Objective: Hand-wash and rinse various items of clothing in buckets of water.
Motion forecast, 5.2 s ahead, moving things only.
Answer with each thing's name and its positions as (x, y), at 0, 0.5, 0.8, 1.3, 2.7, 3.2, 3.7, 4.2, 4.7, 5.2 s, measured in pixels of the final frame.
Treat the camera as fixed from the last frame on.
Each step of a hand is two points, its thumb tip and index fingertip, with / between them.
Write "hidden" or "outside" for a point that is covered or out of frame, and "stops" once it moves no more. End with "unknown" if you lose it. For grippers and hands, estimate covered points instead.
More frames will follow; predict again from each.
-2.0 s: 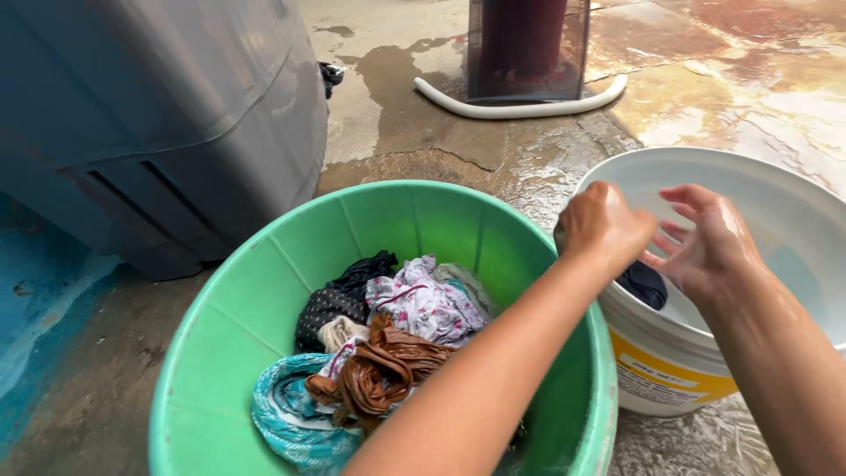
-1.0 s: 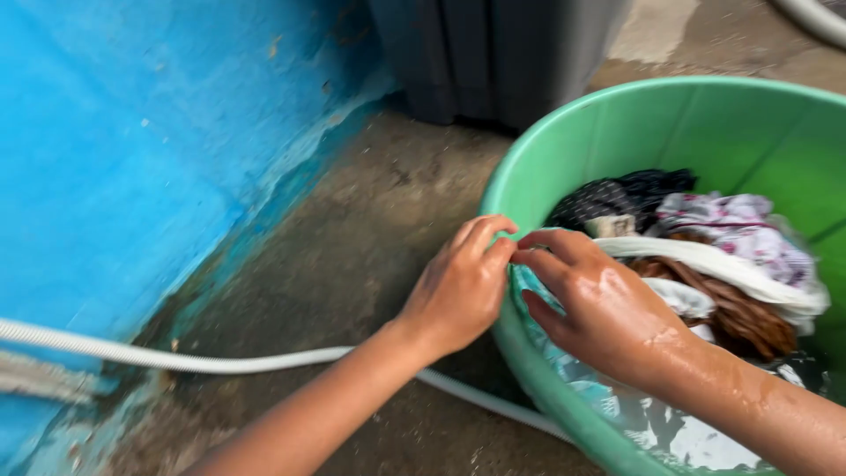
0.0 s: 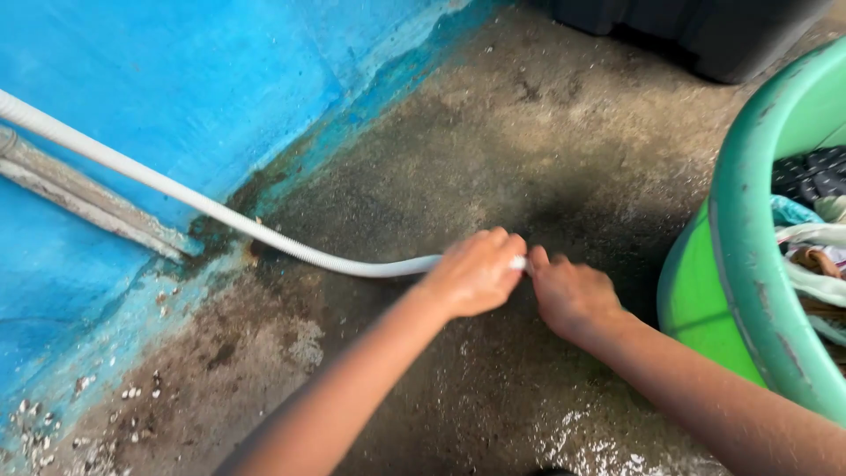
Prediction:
white corrugated hose: (317, 258) (344, 264) (439, 185) outside (514, 141) (527, 147) (510, 139) stops
teal patterned cloth: (793, 212) (793, 212) (793, 212) (793, 212) (793, 212) (793, 212) outside hidden hidden hidden
left hand: (512, 271)/(515, 254) (476, 33)/(473, 9) outside outside (791, 187)/(785, 185) outside (761, 288)/(758, 265) outside outside outside
right hand: (551, 287)/(546, 266) (551, 82)/(562, 56) outside outside (827, 274)/(837, 257) outside outside outside outside outside

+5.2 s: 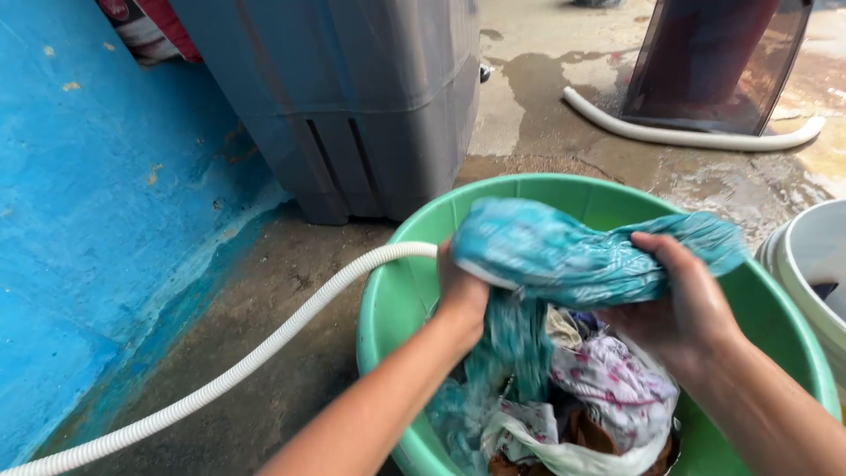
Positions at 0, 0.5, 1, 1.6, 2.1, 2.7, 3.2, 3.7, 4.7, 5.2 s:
teal patterned cloth: (555, 264) (553, 293) (538, 327) (567, 291) (556, 300) (566, 288) (586, 225) (614, 254) (616, 198) (621, 230)
left hand: (496, 233)/(510, 240) (534, 266)/(525, 247) (520, 337)/(524, 296) (543, 296)/(535, 260) (551, 328)/(536, 285) (553, 311)/(530, 273) (559, 208)/(578, 211) (594, 329)/(554, 250) (614, 189)/(596, 165) (634, 240)/(587, 190)
right hand: (642, 232)/(617, 242) (560, 312)/(557, 247) (558, 355)/(552, 318) (587, 294)/(583, 273) (567, 305)/(575, 285) (580, 281)/(570, 262) (554, 282)/(593, 189) (640, 217)/(630, 202) (573, 250)/(606, 162) (640, 228)/(625, 212)

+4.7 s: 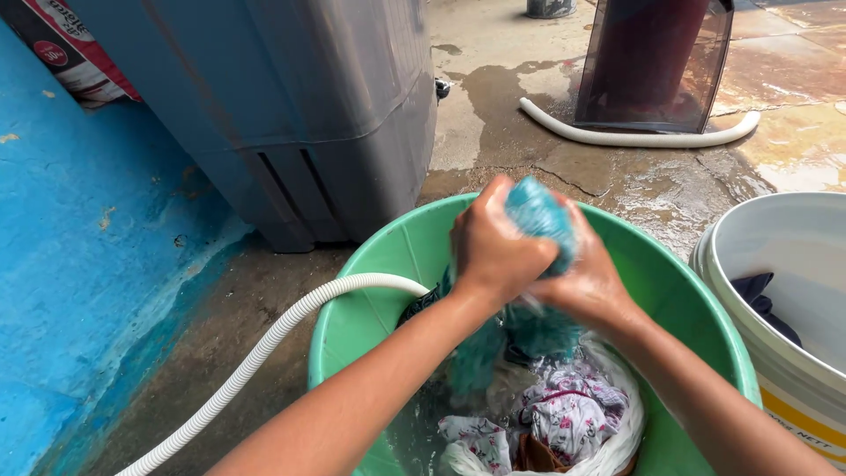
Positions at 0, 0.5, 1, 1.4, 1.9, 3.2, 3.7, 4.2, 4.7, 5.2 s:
teal patterned cloth: (535, 251) (551, 280) (542, 277) (551, 291) (570, 278) (557, 285) (696, 220) (752, 290) stops
grey and blue garment: hidden hidden hidden hidden hidden hidden hidden (525, 335) (525, 335) (493, 328)
beige cloth: (460, 375) (460, 375) (460, 375) (460, 375) (460, 375) (460, 375) (460, 375) (460, 375) (460, 375) (477, 359)
left hand: (539, 234)/(519, 209) (567, 286)/(519, 231) (536, 328)/(496, 262) (542, 309)/(526, 239) (599, 294)/(554, 248) (467, 289)/(506, 281) (597, 185)/(591, 201) (828, 237)/(808, 245) (594, 245)/(596, 258) (463, 362)/(459, 335)
right hand: (504, 302)/(533, 201) (575, 269)/(561, 251) (583, 265)/(576, 258) (535, 335)/(550, 229) (596, 289)/(578, 261) (605, 275)/(592, 236) (772, 192)/(754, 167) outside/(845, 249) (599, 232)/(590, 216) (510, 364)/(490, 317)

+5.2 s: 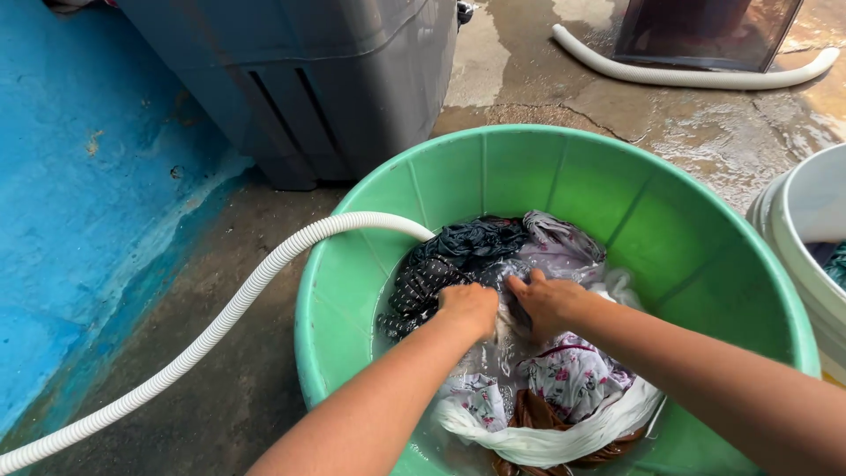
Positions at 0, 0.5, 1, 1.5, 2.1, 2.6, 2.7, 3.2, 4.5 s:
grey and blue garment: (518, 301) (551, 268) (567, 265) (543, 263) (549, 246) (578, 241) (548, 281) (521, 304) (543, 333)
white floral garment: (571, 374) (571, 374) (571, 374) (571, 374) (571, 374) (571, 374) (541, 212) (521, 229) (522, 252)
beige cloth: (500, 337) (508, 337) (506, 347) (515, 343) (485, 384) stops
left hand: (481, 334)/(478, 304) (536, 302)/(527, 254) (548, 354)/(563, 301) (518, 248)/(528, 240) (520, 214)/(515, 192) (549, 304)/(552, 286) (531, 263)/(536, 260) (517, 192)/(536, 186) (521, 211)/(516, 197)
right hand: (534, 341)/(515, 287) (539, 287)/(531, 263) (555, 203)/(559, 209) (549, 212)/(544, 221) (563, 225)/(543, 218) (598, 212)/(575, 207) (565, 246)/(543, 230) (508, 267)/(495, 236) (546, 295)/(506, 232)

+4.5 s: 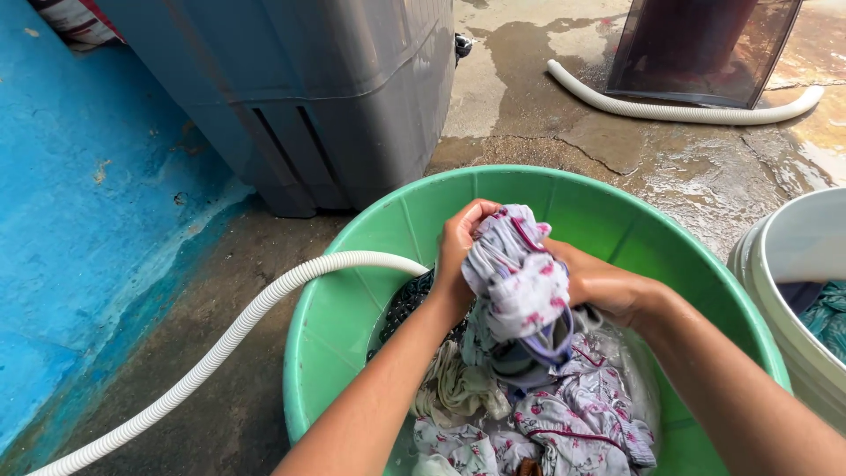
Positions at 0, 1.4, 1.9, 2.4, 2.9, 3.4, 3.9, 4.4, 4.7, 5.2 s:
grey and blue garment: (535, 350) (569, 338) (505, 319) (522, 313) (519, 350) (527, 317) (537, 278) (537, 263) (535, 249) (564, 231)
white floral garment: (516, 271) (547, 281) (507, 282) (543, 293) (569, 323) (546, 328) (552, 356) stops
left hand: (514, 232)/(509, 219) (540, 329)/(509, 283) (445, 268)/(454, 259) (473, 303)/(474, 282) (507, 316)/(514, 291) (509, 401)/(507, 391) (507, 265)/(509, 295) (511, 213)/(542, 247) (527, 202)/(528, 221) (497, 214)/(516, 258)
right hand: (538, 313)/(501, 252) (567, 279)/(560, 249) (560, 364)/(550, 290) (519, 365)/(535, 332) (522, 384)/(522, 369) (545, 396)/(542, 377) (549, 292)/(535, 267) (550, 257)/(536, 228) (529, 279)/(519, 229) (580, 243)/(565, 222)

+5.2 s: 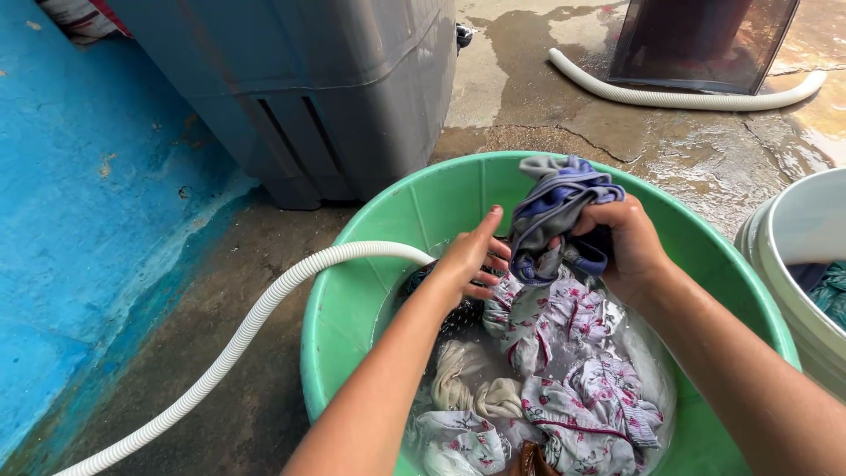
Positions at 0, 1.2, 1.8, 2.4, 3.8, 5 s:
grey and blue garment: (562, 218) (565, 276) (548, 261) (527, 247) outside hidden
white floral garment: (549, 324) (549, 324) (549, 324) (549, 324) (549, 324) (525, 310)
left hand: (495, 202)/(515, 247) (543, 244)/(521, 274) (517, 229)/(511, 241) (535, 228)/(519, 231) outside/(835, 207) (485, 374)/(479, 320)
right hand: (578, 230)/(563, 209) (558, 292)/(556, 235) (554, 260)/(539, 237) (513, 302)/(514, 223) outside (542, 389)/(512, 325)

